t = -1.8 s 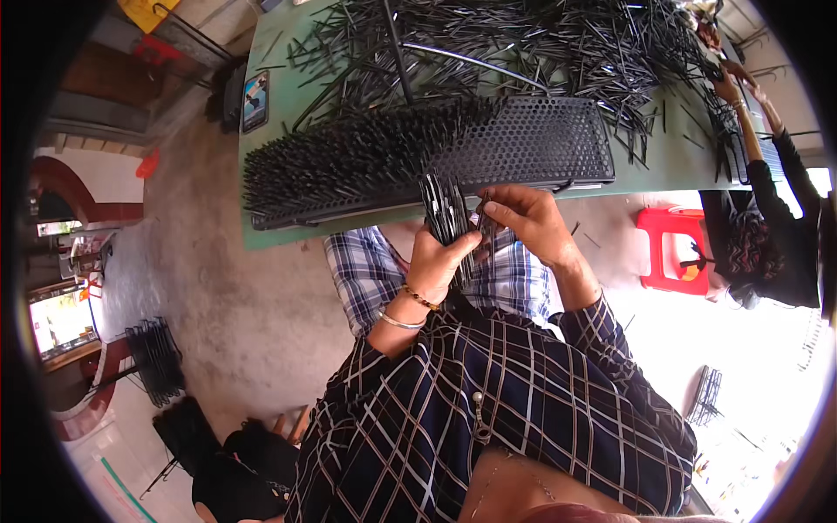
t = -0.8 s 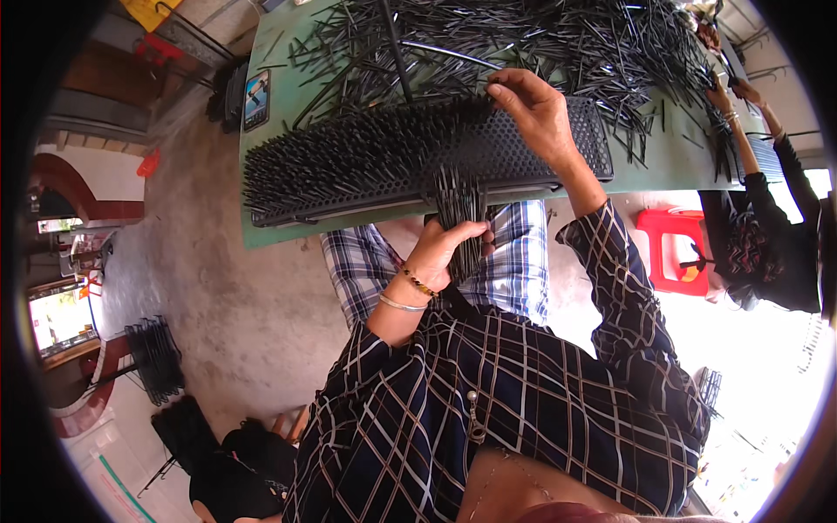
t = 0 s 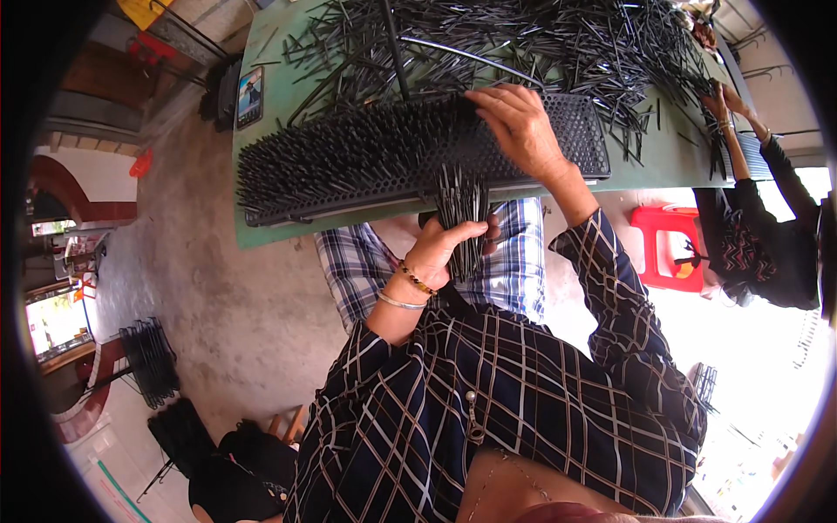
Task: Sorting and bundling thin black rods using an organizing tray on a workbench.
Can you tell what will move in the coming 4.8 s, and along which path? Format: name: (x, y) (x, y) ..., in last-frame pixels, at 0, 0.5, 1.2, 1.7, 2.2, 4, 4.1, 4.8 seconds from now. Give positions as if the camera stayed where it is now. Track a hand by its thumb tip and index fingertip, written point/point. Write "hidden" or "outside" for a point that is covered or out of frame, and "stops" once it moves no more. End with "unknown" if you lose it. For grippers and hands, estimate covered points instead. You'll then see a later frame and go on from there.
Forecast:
bundle of thin black rods: (463, 214) (462, 211) (460, 213) (464, 214) (455, 207) (447, 202) (447, 205) (451, 214)
left hand: (484, 222)/(491, 218) (487, 215)/(496, 200) (483, 223)/(487, 215) (484, 223)/(488, 215) (479, 217)/(484, 209) (465, 206)/(475, 201) (465, 206)/(475, 203) (473, 218)/(479, 210)
right hand: (486, 114)/(475, 95) (491, 174)/(490, 177) (488, 98)/(490, 86) (481, 114)/(482, 99) (489, 124)/(493, 111) (483, 133)/(479, 120) (483, 139)/(479, 126) (473, 104)/(474, 89)

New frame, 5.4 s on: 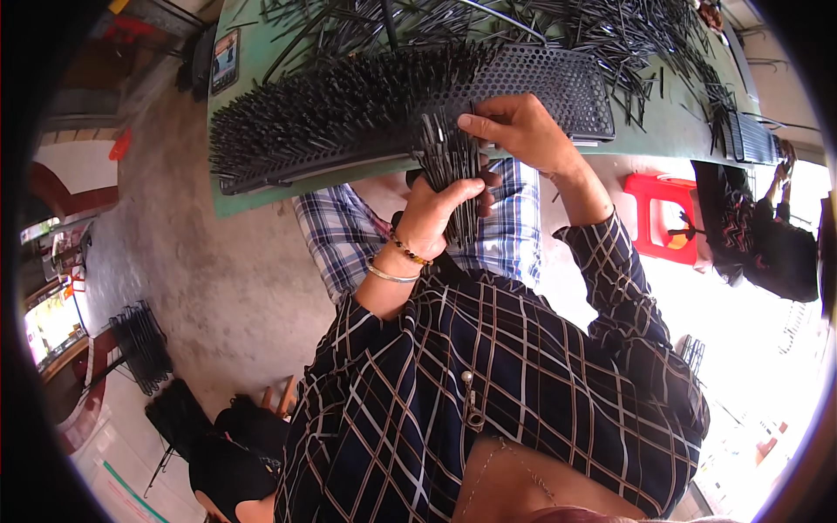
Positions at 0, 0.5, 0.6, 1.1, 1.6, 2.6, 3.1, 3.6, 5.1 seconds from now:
thin black rod: (473, 141) (484, 79) hidden hidden hidden hidden hidden hidden hidden
right hand: (469, 119)/(472, 116) (496, 49)/(494, 49) (488, 49)/(488, 40) (470, 72)/(466, 51) (476, 86)/(475, 68) (482, 57)/(483, 50) (453, 70)/(456, 53) (447, 78)/(447, 64) (434, 65)/(431, 51)

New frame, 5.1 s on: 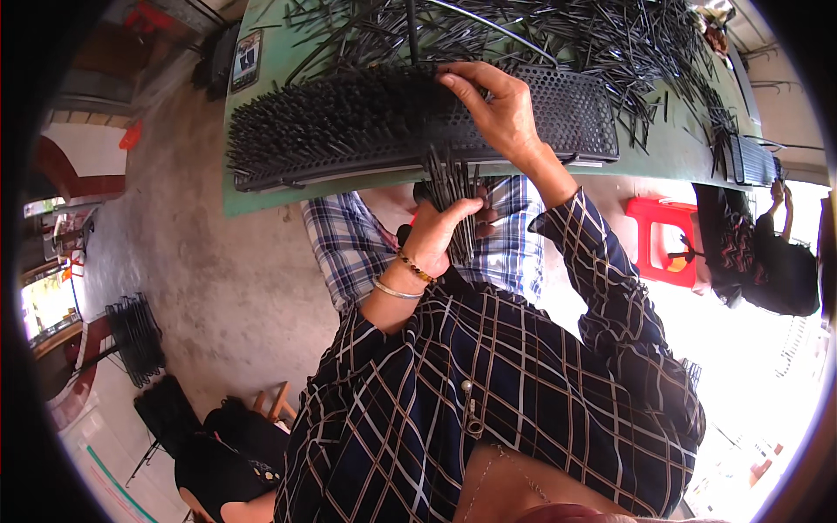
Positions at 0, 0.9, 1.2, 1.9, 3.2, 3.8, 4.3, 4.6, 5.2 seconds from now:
right hand: (450, 80)/(448, 67) (453, 90)/(448, 78) (448, 101)/(444, 87) (475, 148)/(476, 152) (474, 80)/(474, 68) (474, 85)/(477, 72) (476, 81)/(478, 69) (463, 96)/(465, 80) (459, 104)/(456, 89)

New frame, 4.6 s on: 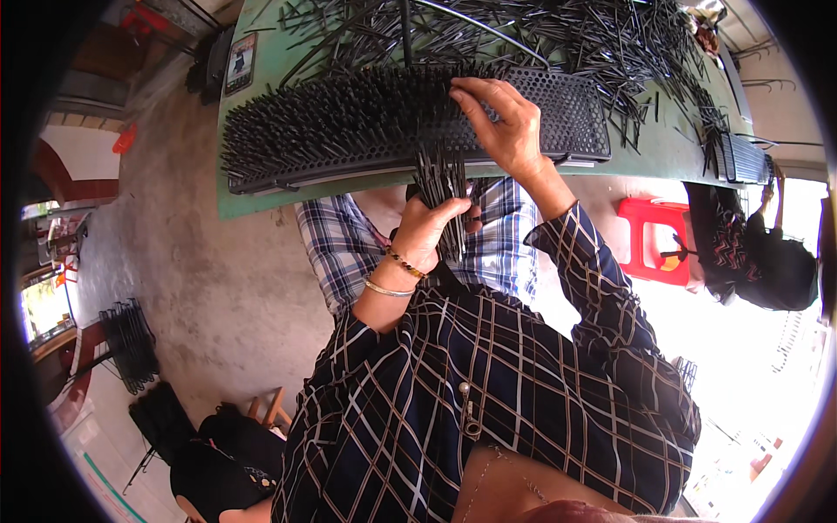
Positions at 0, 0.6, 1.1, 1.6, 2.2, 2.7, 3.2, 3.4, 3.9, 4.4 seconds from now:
right hand: (458, 99)/(460, 84) (453, 107)/(451, 92) (462, 142)/(465, 135) (447, 92)/(456, 62) (433, 109)/(431, 90) (443, 119)/(445, 103) (468, 112)/(471, 100) (454, 94)/(457, 76) (449, 106)/(448, 89) (454, 103)/(453, 85)

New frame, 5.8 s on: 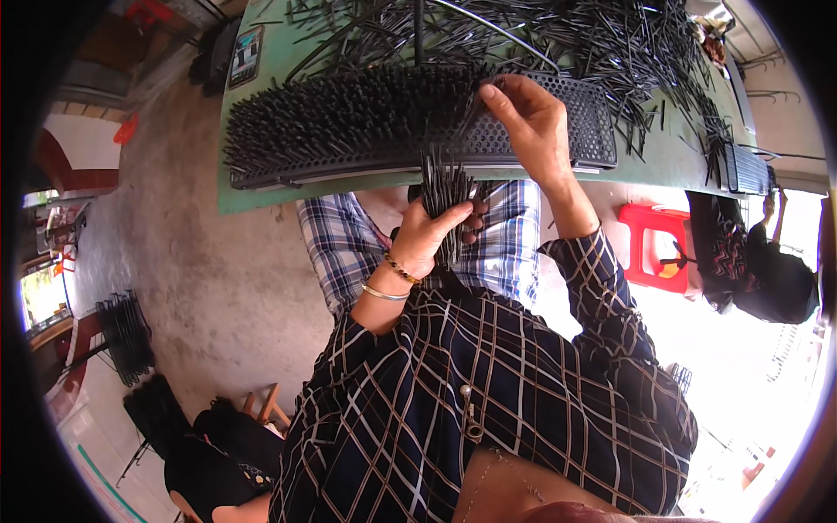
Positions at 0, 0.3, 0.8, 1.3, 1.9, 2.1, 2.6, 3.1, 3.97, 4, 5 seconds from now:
bundle of thin black rods: (446, 201) (444, 204) (443, 204) (444, 204) (455, 205) (457, 208) (452, 208) (449, 207) (434, 212) stops
left hand: (469, 207)/(474, 199) (466, 209)/(474, 200) (464, 208)/(470, 201) (465, 208)/(470, 200) (478, 214)/(484, 202) (477, 213)/(486, 208) (468, 211)/(479, 204) (464, 218)/(472, 208) (452, 219)/(460, 216) (452, 219)/(460, 216) (448, 218)/(456, 210)
right hand: (482, 94)/(484, 90) (449, 104)/(454, 86) (445, 108)/(446, 91) (436, 129)/(428, 110) (468, 143)/(463, 145) (493, 106)/(487, 103) (461, 113)/(460, 100) (450, 144)/(456, 134) (444, 99)/(442, 84) (442, 100)/(440, 85) (426, 122)/(421, 104)

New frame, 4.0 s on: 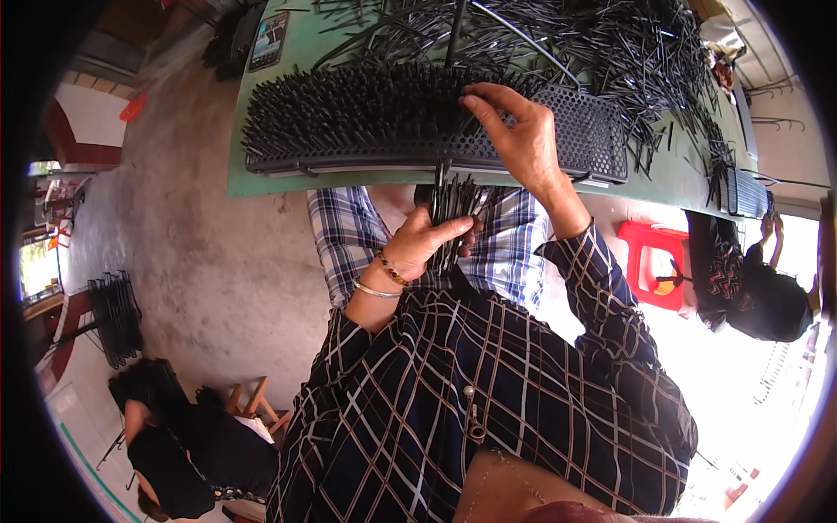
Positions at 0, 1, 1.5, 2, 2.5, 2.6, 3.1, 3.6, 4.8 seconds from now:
bundle of thin black rods: (452, 213) (450, 212) (444, 209) (420, 215) (410, 215) stops
left hand: (470, 221)/(477, 219) (467, 219)/(475, 213) (463, 215)/(472, 203) (440, 218)/(449, 211) (427, 218)/(433, 210) (425, 216)/(433, 208) (425, 208)/(439, 201) (423, 205)/(431, 195) (430, 214)/(438, 203)
right hand: (474, 102)/(472, 88) (455, 122)/(452, 104) (458, 158)/(458, 164) (422, 109)/(421, 98) (405, 114)/(405, 102) (404, 120)/(404, 106) (426, 173)/(429, 172) (448, 111)/(452, 101) (411, 129)/(415, 116)

